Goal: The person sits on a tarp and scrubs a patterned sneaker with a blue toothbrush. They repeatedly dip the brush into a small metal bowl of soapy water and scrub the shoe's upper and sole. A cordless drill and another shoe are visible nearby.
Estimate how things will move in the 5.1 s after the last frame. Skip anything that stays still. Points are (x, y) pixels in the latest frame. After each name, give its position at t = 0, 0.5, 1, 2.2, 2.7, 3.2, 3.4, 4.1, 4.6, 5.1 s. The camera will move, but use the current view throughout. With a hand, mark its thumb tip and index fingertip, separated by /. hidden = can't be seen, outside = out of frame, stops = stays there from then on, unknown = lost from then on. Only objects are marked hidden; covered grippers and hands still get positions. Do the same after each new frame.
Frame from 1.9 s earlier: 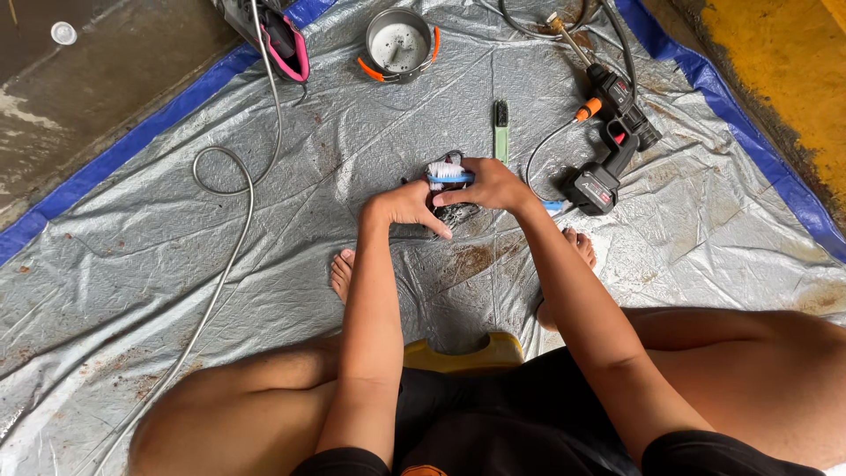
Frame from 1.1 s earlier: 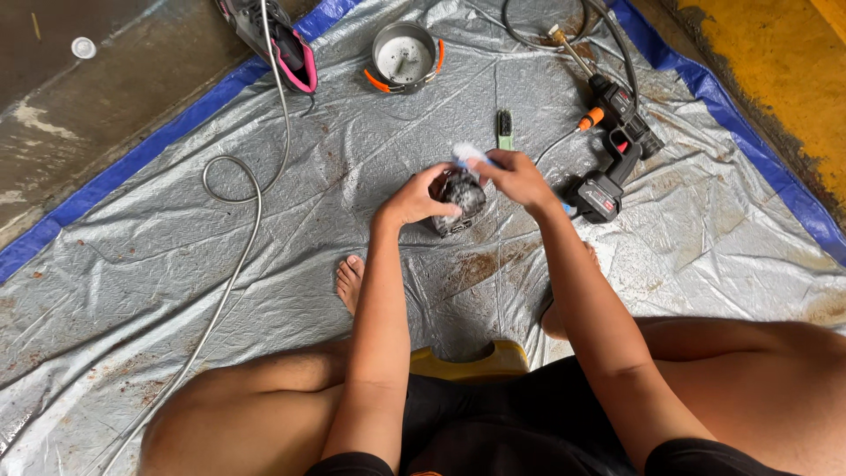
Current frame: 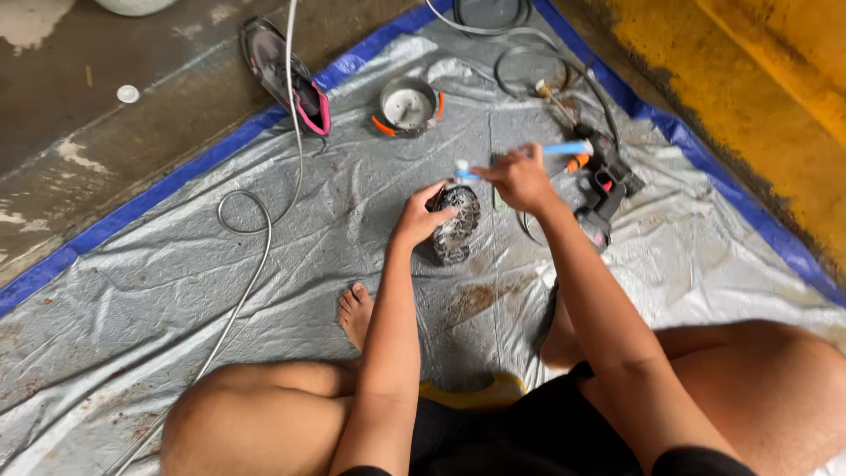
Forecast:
blue brush with white bristles: (524, 159) (511, 189) (499, 186) (504, 168) (479, 188) (497, 175) (503, 172) (489, 184) (493, 192) (491, 192)
left hand: (461, 209)/(452, 183) (441, 198)/(430, 159) (449, 211)/(439, 162) (446, 208)/(438, 161) (449, 209)/(438, 164) (449, 214)/(439, 166) (447, 212)/(437, 165) (442, 205)/(425, 171) (441, 206)/(435, 171) (442, 209)/(438, 173)
right hand: (485, 179)/(473, 175) (495, 175)/(486, 161) (468, 185)/(456, 178) (467, 186)/(461, 180) (450, 204)/(441, 199) (465, 187)/(463, 191) (468, 190)/(465, 188) (461, 192)/(456, 181) (471, 199)/(469, 191) (461, 200)/(456, 193)

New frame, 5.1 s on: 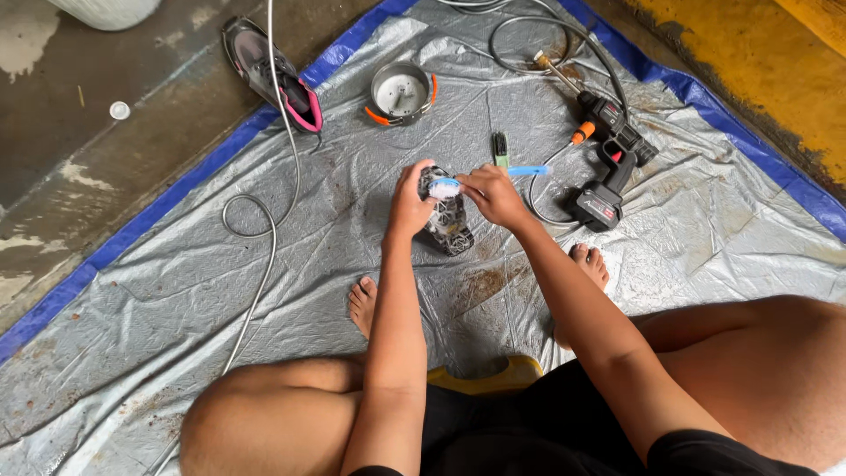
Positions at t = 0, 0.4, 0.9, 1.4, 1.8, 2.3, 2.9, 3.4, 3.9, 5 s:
blue brush with white bristles: (489, 177) (490, 182) (495, 179) (493, 157) (497, 161) (495, 166) (489, 187) (486, 201) (502, 204) (491, 191)
right hand: (458, 188)/(452, 181) (469, 189)/(461, 180) (467, 191)/(460, 182) (465, 179)/(460, 176) (473, 181)/(466, 175) (467, 180)/(460, 173) (472, 172)/(466, 172) (466, 181)/(460, 179) (481, 182)/(475, 181) (462, 173)/(457, 170)

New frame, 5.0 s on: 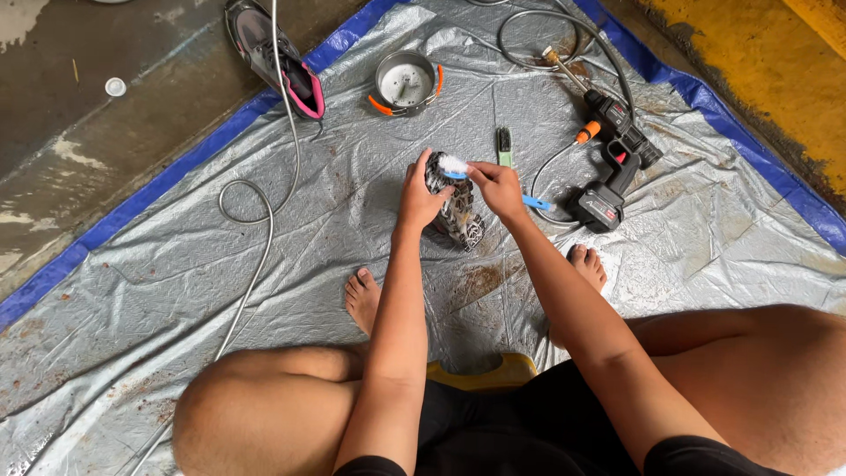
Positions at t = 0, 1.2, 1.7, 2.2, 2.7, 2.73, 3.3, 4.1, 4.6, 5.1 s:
blue brush with white bristles: (493, 186) (488, 196) (479, 199) (479, 200) (488, 203) (489, 202) (498, 174) (501, 156) (509, 154) (498, 162)
left hand: (451, 188)/(428, 147) (437, 190)/(435, 155) (433, 180)/(432, 154) (428, 176)/(425, 153) (424, 175)/(426, 153) (424, 175)/(426, 153) (430, 172)/(432, 156) stops
right hand: (465, 167)/(460, 164) (457, 190)/(461, 184) (446, 180)/(454, 166) (455, 183)/(460, 176) (452, 184)/(457, 174) (453, 183)/(458, 173) (452, 190)/(450, 172) (456, 182)/(453, 167) (459, 173)/(458, 158) (450, 182)/(449, 170)

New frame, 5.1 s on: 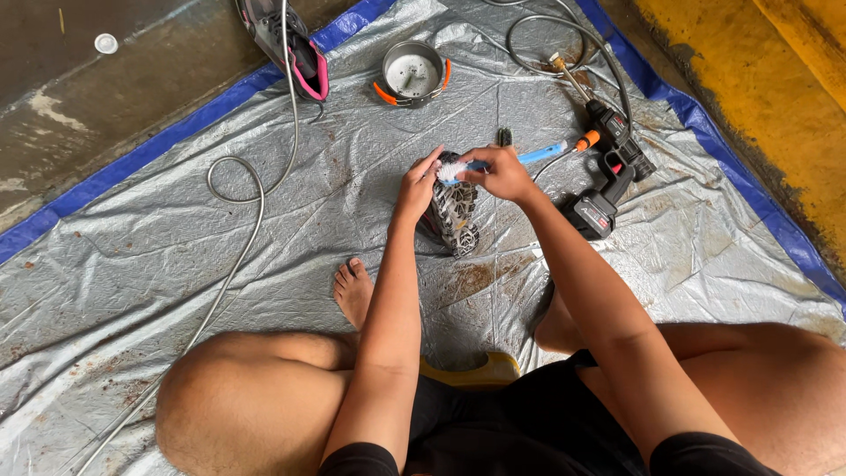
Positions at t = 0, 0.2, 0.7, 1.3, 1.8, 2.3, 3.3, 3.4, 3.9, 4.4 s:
sneaker with black patterned sole: (452, 205) (451, 206) (447, 186) (446, 185) (446, 185) (442, 188) (434, 193) stops
blue brush with white bristles: (502, 163) (509, 161) (495, 174) (475, 181) (476, 179) (482, 188) (467, 197) (465, 186) (465, 192) (477, 212)
left hand: (438, 165)/(444, 146) (437, 164)/(442, 147) (424, 149)/(429, 134) (430, 153)/(430, 135) (422, 154)/(426, 138) (422, 159)/(429, 140) (446, 207)/(438, 160) (444, 208)/(432, 160) (442, 201)/(428, 159) (437, 207)/(419, 159)
right hand: (453, 179)/(453, 167) (458, 175)/(460, 162) (478, 155)/(477, 150) (461, 161)/(463, 155) (459, 158)/(462, 153) (470, 167)/(470, 162) (445, 177)/(452, 169) (445, 165)/(449, 159) (442, 171)/(445, 168) (452, 198)/(450, 192)

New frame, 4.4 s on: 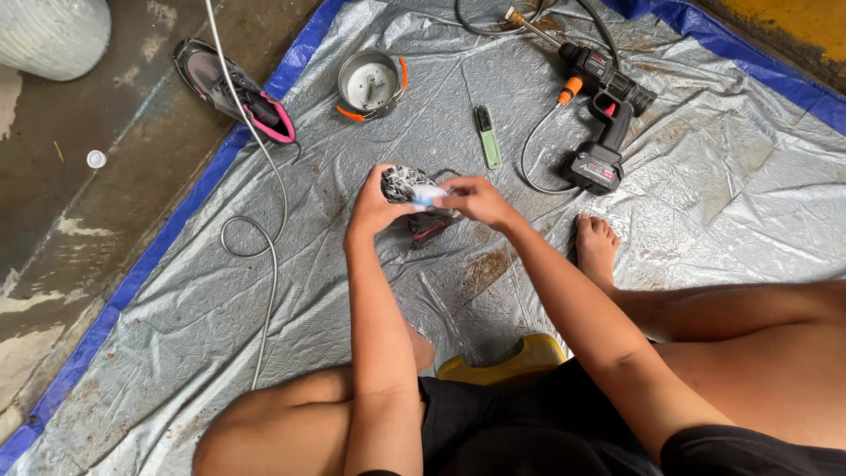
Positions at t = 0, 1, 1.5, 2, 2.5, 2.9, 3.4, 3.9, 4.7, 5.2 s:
sneaker with black patterned sole: (420, 201) (421, 205) (419, 203) (407, 194) (402, 195) (402, 195) (405, 192) (407, 189) (412, 196) (417, 199)
blue brush with white bristles: (463, 206) (461, 207) (452, 202) (441, 201) (434, 193) (438, 192) (439, 188) (460, 200) stops
left hand: (424, 212)/(395, 169) (424, 219)/(401, 177) (423, 221)/(402, 175) (415, 218)/(391, 170) (419, 220)/(395, 172) (418, 219)/(396, 175) (425, 207)/(390, 161) (421, 200)/(379, 160) (422, 219)/(394, 170) (427, 223)/(401, 177)
right hand: (434, 201)/(430, 195) (432, 201)/(433, 198) (421, 198)/(422, 190) (412, 189)/(413, 178) (406, 179)/(411, 171) (410, 178)/(414, 173) (411, 174)/(412, 166) (425, 191)/(427, 176) (420, 190)/(422, 176) (424, 183)/(424, 171)

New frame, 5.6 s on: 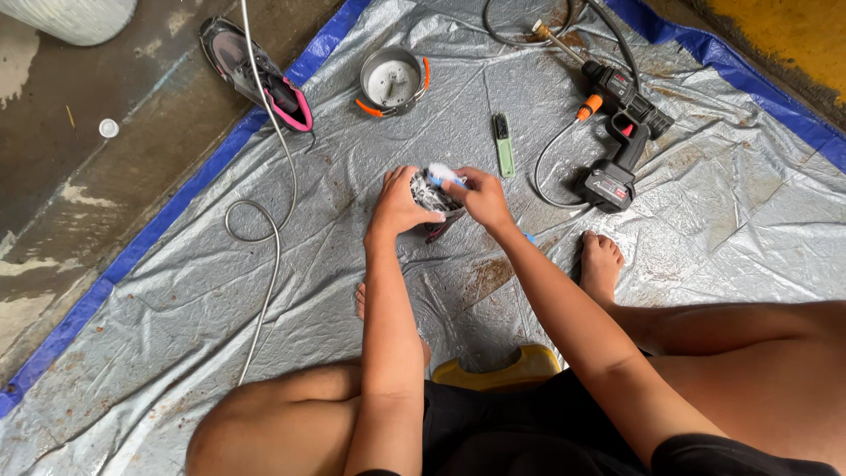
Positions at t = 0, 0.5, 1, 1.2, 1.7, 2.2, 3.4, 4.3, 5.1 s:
blue brush with white bristles: (478, 204) (480, 204) (468, 184) (462, 188) (474, 194) (480, 212) (480, 211) (478, 213) (483, 208)
left hand: (442, 222)/(421, 177) (442, 225)/(420, 179) (442, 224)/(420, 175) (446, 225)/(427, 175) (442, 228)/(427, 175) (446, 225)/(420, 173) (441, 220)/(414, 176) (442, 213)/(405, 151) (448, 219)/(406, 150)
right hand: (443, 185)/(448, 175) (441, 181)/(446, 171) (437, 166)/(442, 159) (432, 172)/(438, 166) (447, 179)/(451, 176) (443, 194)/(448, 187) (439, 200)/(441, 191) (441, 202)/(441, 184) (448, 196)/(448, 186)

